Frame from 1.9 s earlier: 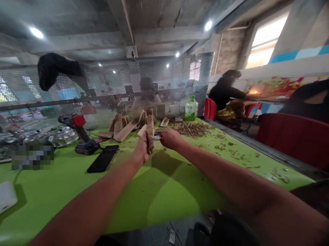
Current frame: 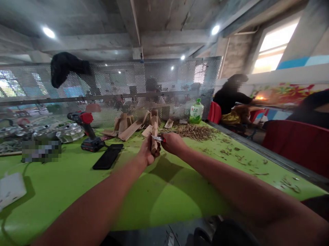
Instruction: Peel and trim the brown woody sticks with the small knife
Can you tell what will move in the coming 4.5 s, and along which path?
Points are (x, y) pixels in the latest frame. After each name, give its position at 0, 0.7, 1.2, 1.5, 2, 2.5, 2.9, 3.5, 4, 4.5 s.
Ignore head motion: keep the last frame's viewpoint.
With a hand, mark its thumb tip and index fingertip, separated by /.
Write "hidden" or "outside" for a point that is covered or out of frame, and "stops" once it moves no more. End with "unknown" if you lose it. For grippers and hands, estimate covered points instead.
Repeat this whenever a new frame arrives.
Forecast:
flat brown woody piece: (155, 136) (158, 139) (156, 140) (155, 137) (159, 141) (166, 141) (155, 135) (158, 139) (156, 135) (174, 155)
red utility knife: (161, 139) (166, 134) (178, 126) (163, 137) (169, 134) (203, 124) (166, 137) (168, 134) (166, 137) (188, 124)
left hand: (152, 134)/(157, 139) (157, 134)/(162, 140) (155, 135)/(161, 140) (152, 134)/(158, 140) (160, 134)/(164, 141) (166, 137)/(170, 144) (151, 132)/(155, 140) (156, 131)/(159, 140) (154, 132)/(157, 140) (170, 139)/(175, 149)
right hand: (163, 141)/(163, 142) (165, 134)/(166, 135) (180, 129)/(179, 129) (163, 139)/(164, 139) (169, 134)/(170, 135) (200, 125)/(200, 127) (166, 137)/(166, 139) (171, 134)/(171, 136) (167, 138)/(167, 139) (189, 129)/(189, 130)

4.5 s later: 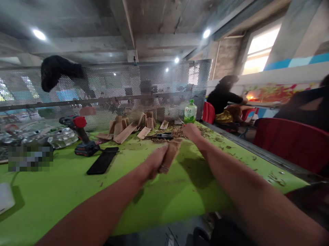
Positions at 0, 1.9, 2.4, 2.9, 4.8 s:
flat brown woody piece: (170, 156) (159, 138) (160, 139) stops
red utility knife: (184, 125) (169, 135) stops
black smartphone: (103, 161) (106, 159) (82, 171) (84, 172) hidden
left hand: (165, 141)/(170, 150) (108, 167)/(99, 153) (82, 179)/(68, 167) (93, 165)/(86, 158) unknown
right hand: (185, 130)/(184, 131) (159, 137)/(160, 137) (157, 138)/(159, 137) (157, 139)/(160, 137) (158, 141)/(164, 141)

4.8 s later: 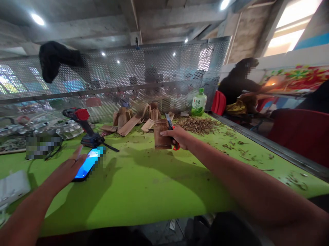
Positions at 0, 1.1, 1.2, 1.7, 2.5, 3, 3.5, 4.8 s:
flat brown woody piece: (162, 135) (167, 129) (167, 129) (162, 134) (152, 131) (153, 130) (152, 130) (157, 136)
red utility knife: (172, 129) (177, 127) (177, 127) (172, 130) (174, 127) (165, 136) (164, 138) hidden
right hand: (161, 134)/(167, 135) (165, 127)/(170, 130) (165, 127)/(171, 130) (160, 131)/(167, 135) (163, 129)/(169, 133) (161, 138)/(161, 137) (163, 139)/(162, 139) unknown

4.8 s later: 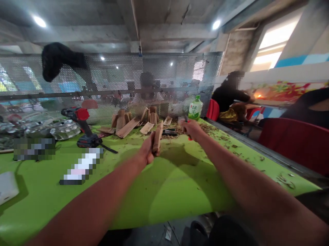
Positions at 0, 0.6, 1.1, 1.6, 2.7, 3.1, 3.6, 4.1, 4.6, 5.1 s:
flat brown woody piece: (158, 138) (164, 142) (159, 135) (168, 139) (173, 140) (160, 135) (162, 135) (161, 135) stops
red utility knife: hidden (176, 129) (168, 133) hidden (197, 122) (175, 130) (176, 132) (176, 134) stops
left hand: (156, 132)/(163, 139) (166, 137)/(169, 142) (162, 142)/(165, 141) (171, 147)/(173, 147) (172, 149)/(180, 148) (163, 139)/(168, 136) (163, 139)/(168, 137) (165, 140)/(165, 136) stops

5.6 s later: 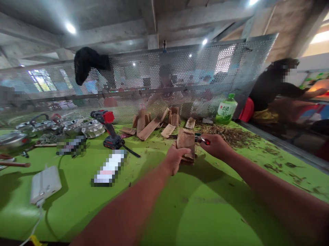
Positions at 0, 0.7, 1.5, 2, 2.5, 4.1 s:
flat brown woody piece: (186, 144) (186, 144) (179, 141) (182, 141) (214, 161) (236, 184)
red utility knife: (206, 142) (217, 141) (199, 143) (195, 146) (225, 128) hidden
left hand: (192, 150)/(190, 142) (191, 149)/(189, 143) (182, 146)/(186, 145) (190, 149)/(189, 145) (212, 169)/(210, 156) (228, 187)/(224, 171)
right hand: (201, 143)/(205, 146) (210, 142)/(207, 144) (200, 147)/(197, 147) (197, 147)/(196, 148) (222, 131)/(219, 133) unknown

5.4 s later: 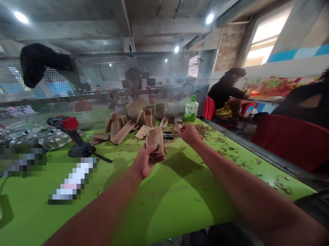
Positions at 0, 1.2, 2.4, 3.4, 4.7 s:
flat brown woody piece: (155, 143) (192, 171) (156, 143) (200, 178) (203, 177)
red utility knife: (182, 129) (188, 127) (174, 133) (187, 126) (189, 128)
left hand: (160, 146)/(161, 143) (185, 160)/(182, 153) (160, 141)/(157, 139) (190, 167)/(187, 155) (190, 168)/(189, 154)
right hand: (181, 131)/(180, 133) (189, 130)/(189, 132) (173, 136)/(172, 138) (187, 129)/(186, 131) (187, 129)/(187, 133)

